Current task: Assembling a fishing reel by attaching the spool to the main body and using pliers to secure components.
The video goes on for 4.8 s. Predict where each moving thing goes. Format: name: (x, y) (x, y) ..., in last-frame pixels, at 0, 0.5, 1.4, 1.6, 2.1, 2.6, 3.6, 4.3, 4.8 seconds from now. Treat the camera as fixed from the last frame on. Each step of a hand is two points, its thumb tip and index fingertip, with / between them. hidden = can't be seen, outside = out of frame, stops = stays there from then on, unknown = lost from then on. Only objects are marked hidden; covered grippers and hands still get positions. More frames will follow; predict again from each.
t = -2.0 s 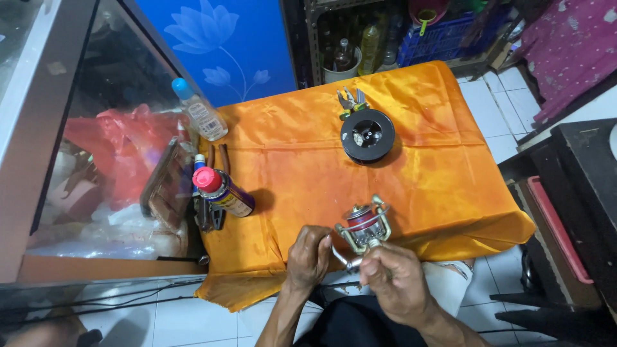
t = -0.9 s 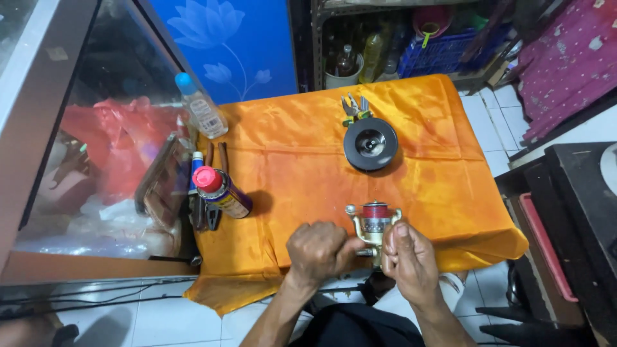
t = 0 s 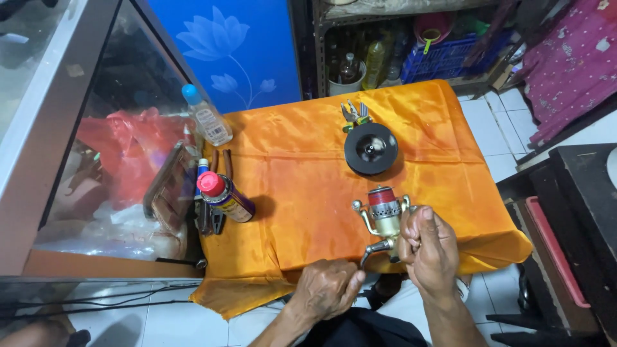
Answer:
silver fishing reel with red line: (387, 219) (394, 232) (417, 236) (402, 245) (390, 249) (398, 243) (412, 239) (417, 236) (421, 247)
black fishing line spool: (371, 148) (371, 148) (394, 151) (402, 140) (383, 128) (379, 129) (384, 127) stops
green and yellow handled pliers: (352, 118) (355, 129) (360, 148) (366, 151) (370, 169) (367, 172) (308, 179) (262, 156) (262, 173)
hex key set in dark holder: (363, 112) hidden hidden hidden (346, 183) (350, 186) (352, 171) stops
left hand: (359, 273)/(343, 286) (345, 129)/(364, 110) (360, 160)/(362, 135) (368, 162)/(361, 134) (373, 151)/(349, 159) (365, 154)/(345, 165) (301, 175)/(292, 174) (278, 160)/(245, 144) (360, 176)/(359, 110)
right hand: (428, 211)/(413, 237) (429, 229)/(419, 256) (456, 242)/(442, 270) (441, 252)/(430, 280) (428, 256)/(417, 285) (437, 251)/(427, 279) (461, 254)/(446, 281) (459, 252)/(445, 278) (475, 272)/(461, 303)

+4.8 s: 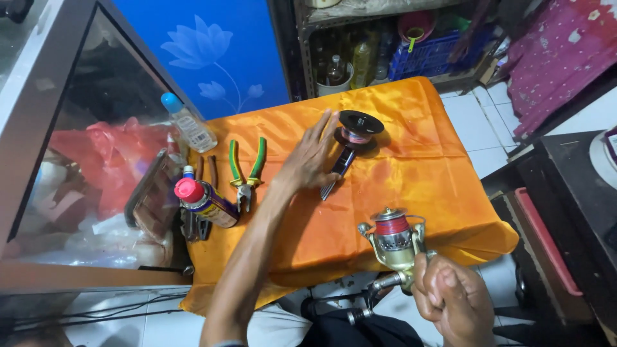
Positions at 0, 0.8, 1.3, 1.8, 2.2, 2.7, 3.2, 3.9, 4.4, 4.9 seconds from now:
silver fishing reel with red line: (395, 247) (388, 254) (394, 254) (381, 263) (368, 268) (369, 252) (359, 230) (359, 227) (354, 215) (360, 226)
black fishing line spool: (359, 129) (344, 129) (337, 133) stops
left hand: (342, 179)/(336, 114) (352, 176)/(346, 128) (333, 220)/(337, 192) (370, 337)/(348, 339) (362, 346)/(359, 313) (329, 248)/(320, 259) (348, 298)/(340, 282) (320, 241)/(314, 242) (339, 293)/(324, 291) (321, 227)/(314, 231)
right hand: (445, 270)/(436, 301) (431, 277)/(428, 305) (449, 292)/(437, 322) (415, 279)/(410, 308) (398, 289)/(394, 318) (405, 265)/(396, 292) (379, 225)/(375, 251) (393, 225)/(385, 251) (386, 209)/(380, 234) (391, 221)/(382, 249)

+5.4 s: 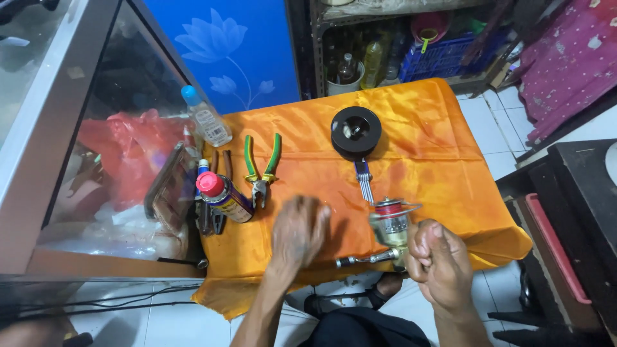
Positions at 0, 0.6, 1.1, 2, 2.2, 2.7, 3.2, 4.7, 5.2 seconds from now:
silver fishing reel with red line: (393, 227) (408, 228) (409, 228) (424, 221) (423, 217) (416, 216) (414, 215) (384, 234) (379, 229)
green and yellow handled pliers: (260, 175) (268, 160) (340, 194) (361, 187) (358, 175) (346, 171) stops
left hand: (325, 208)/(316, 207) (281, 165)/(274, 160) (336, 213)/(346, 202) (375, 204)/(372, 201) (376, 198)/(376, 191) (367, 198)/(368, 181) (396, 291)/(398, 285) (309, 216)/(338, 210) (359, 187)/(387, 188)
right hand: (436, 229)/(423, 255) (466, 234)/(451, 264) (469, 239)/(451, 268) (512, 251)/(490, 285) (508, 243)/(486, 280) (501, 243)/(481, 277) (465, 232)/(447, 259) (451, 215)/(443, 247) (463, 197)/(459, 228)

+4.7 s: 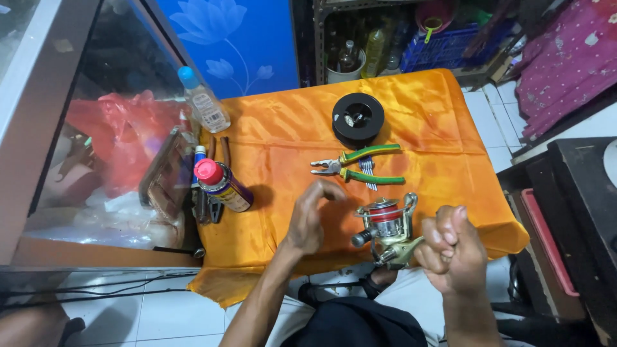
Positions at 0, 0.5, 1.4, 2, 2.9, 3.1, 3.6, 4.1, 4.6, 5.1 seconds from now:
silver fishing reel with red line: (389, 228) (384, 223) (399, 239) (400, 247) (454, 232) (444, 236) (441, 242) (436, 261) (476, 301) (466, 289)
left hand: (315, 208)/(342, 202) (365, 179)/(393, 181) (381, 177)/(398, 166) (343, 142)/(360, 144) (328, 144)/(295, 151) (323, 120)/(297, 140) (320, 97)/(298, 121) (323, 93)/(304, 103) (310, 131)/(281, 112) (431, 327)/(439, 326)
right hand: (460, 211)/(451, 243) (471, 192)/(465, 223) (409, 282)/(422, 300) (438, 305)/(441, 307) (492, 275)/(502, 298) (503, 254)/(507, 282) (470, 274)/(487, 294) (502, 271)/(498, 299) (598, 334)/outside (542, 298)/(544, 343)

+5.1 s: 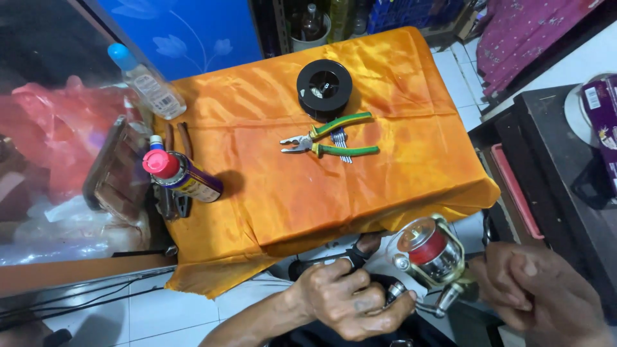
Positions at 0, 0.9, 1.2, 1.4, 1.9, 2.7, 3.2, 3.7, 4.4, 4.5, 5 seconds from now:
silver fishing reel with red line: (439, 257) (417, 243) (411, 236) (407, 236) (425, 249) (409, 229) (397, 203) (388, 204) (384, 183) (385, 183) (367, 192)
left hand: (406, 301)/(414, 299) (436, 339)/(424, 340) (420, 338)/(396, 274) (399, 260)/(359, 181) (394, 275)/(412, 204) (395, 257)/(380, 238) (380, 281)/(364, 269) (386, 250)/(359, 247) (352, 226)/(336, 240) (362, 247)/(347, 248) (355, 215)/(339, 214)
right hand: (512, 257)/(515, 298) (475, 216)/(479, 251) (470, 211)/(473, 246) (465, 212)/(467, 245) (513, 223)/(520, 260) (470, 216)/(463, 253) (449, 190)/(443, 220) (432, 191)/(426, 222) (438, 159)/(425, 187) (439, 156)/(423, 184) (406, 162)/(396, 188)

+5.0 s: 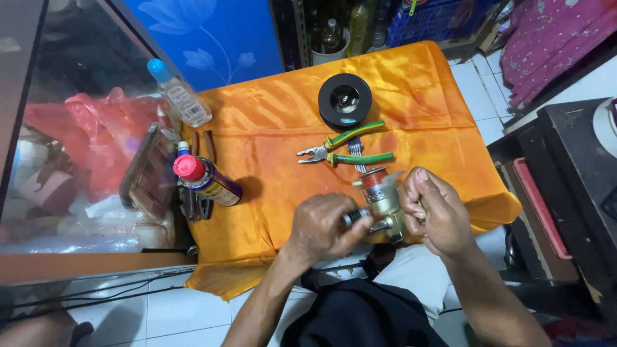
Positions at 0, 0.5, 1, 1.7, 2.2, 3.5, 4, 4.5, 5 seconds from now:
silver fishing reel with red line: (383, 200) (389, 204) (394, 213) (398, 192) (390, 204) (396, 201) (398, 190) (394, 203) (397, 195)
left hand: (370, 221)/(355, 220) (355, 198)/(361, 223) (353, 208)/(366, 238) (396, 273)/(383, 266) (372, 214)/(351, 218) (360, 208)/(345, 217) (387, 279)/(377, 266) (372, 216)/(357, 217) (381, 265)/(371, 267)
right hand: (423, 171)/(412, 196) (431, 185)/(421, 196) (400, 206)/(399, 203) (417, 184)/(407, 184) (416, 192)/(397, 195) (426, 197)/(407, 199) (433, 179)/(412, 185) (429, 181)/(405, 194) (427, 169)/(404, 183)

